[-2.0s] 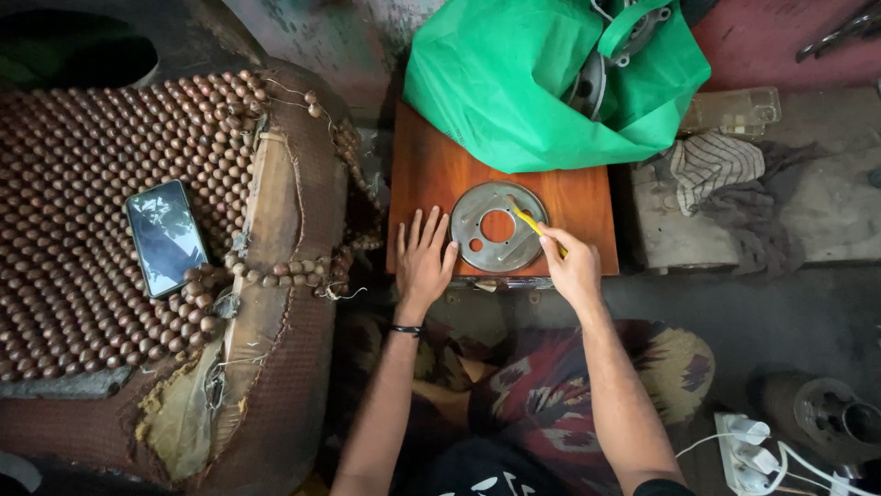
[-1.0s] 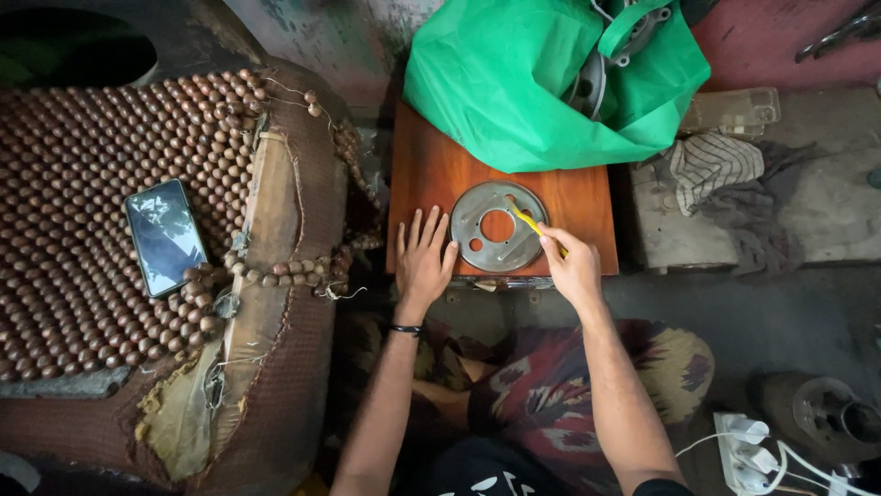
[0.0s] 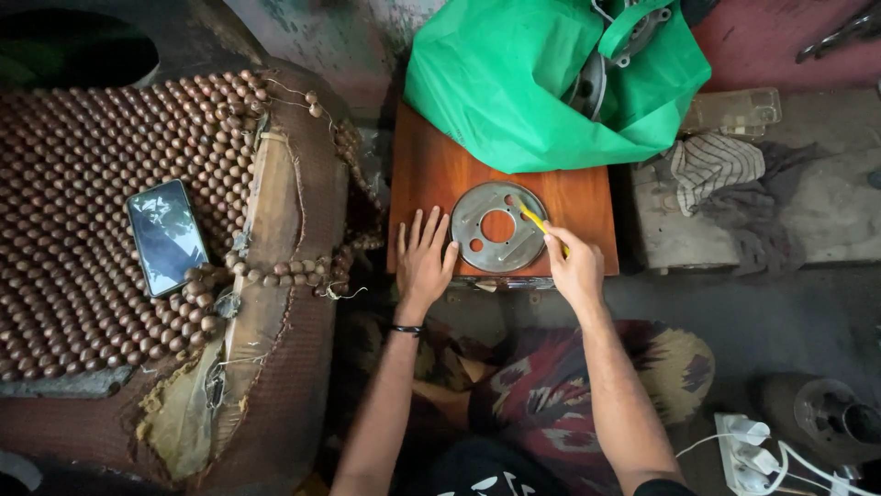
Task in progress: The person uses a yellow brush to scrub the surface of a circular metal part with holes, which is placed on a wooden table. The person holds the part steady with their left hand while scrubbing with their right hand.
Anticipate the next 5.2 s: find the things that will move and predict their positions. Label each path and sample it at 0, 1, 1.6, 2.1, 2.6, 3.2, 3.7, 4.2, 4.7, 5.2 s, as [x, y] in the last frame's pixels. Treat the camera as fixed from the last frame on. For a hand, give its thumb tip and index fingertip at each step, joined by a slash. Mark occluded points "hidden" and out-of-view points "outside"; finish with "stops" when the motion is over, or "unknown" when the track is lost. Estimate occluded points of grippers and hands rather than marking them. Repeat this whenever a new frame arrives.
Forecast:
yellow brush: [535, 219] [537, 219] [542, 222] [542, 218] [532, 203] [523, 195] [535, 207] [541, 207] [548, 210] [546, 212]
right hand: [548, 240]/[543, 228] [549, 239]/[545, 230] [553, 239]/[552, 230] [553, 234]/[551, 228] [544, 219]/[539, 214] [541, 204]/[530, 198] [552, 223]/[547, 219] [557, 227]/[551, 222] [563, 230]/[558, 223] [563, 232]/[558, 227]

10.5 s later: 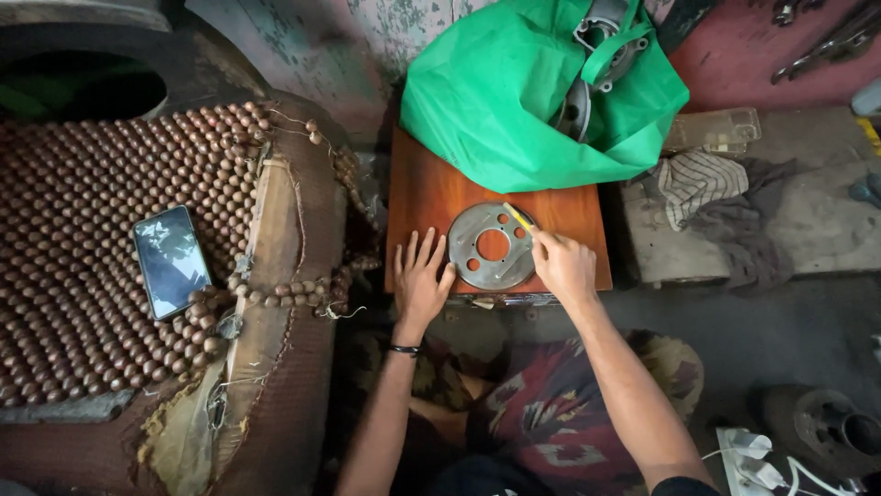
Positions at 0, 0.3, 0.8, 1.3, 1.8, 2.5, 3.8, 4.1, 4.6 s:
right hand: [538, 242]/[534, 238] [542, 248]/[540, 246] [540, 250]/[536, 245] [531, 258]/[527, 247] [532, 257]/[529, 246] [525, 257]/[520, 242] [523, 248]/[521, 233] stops

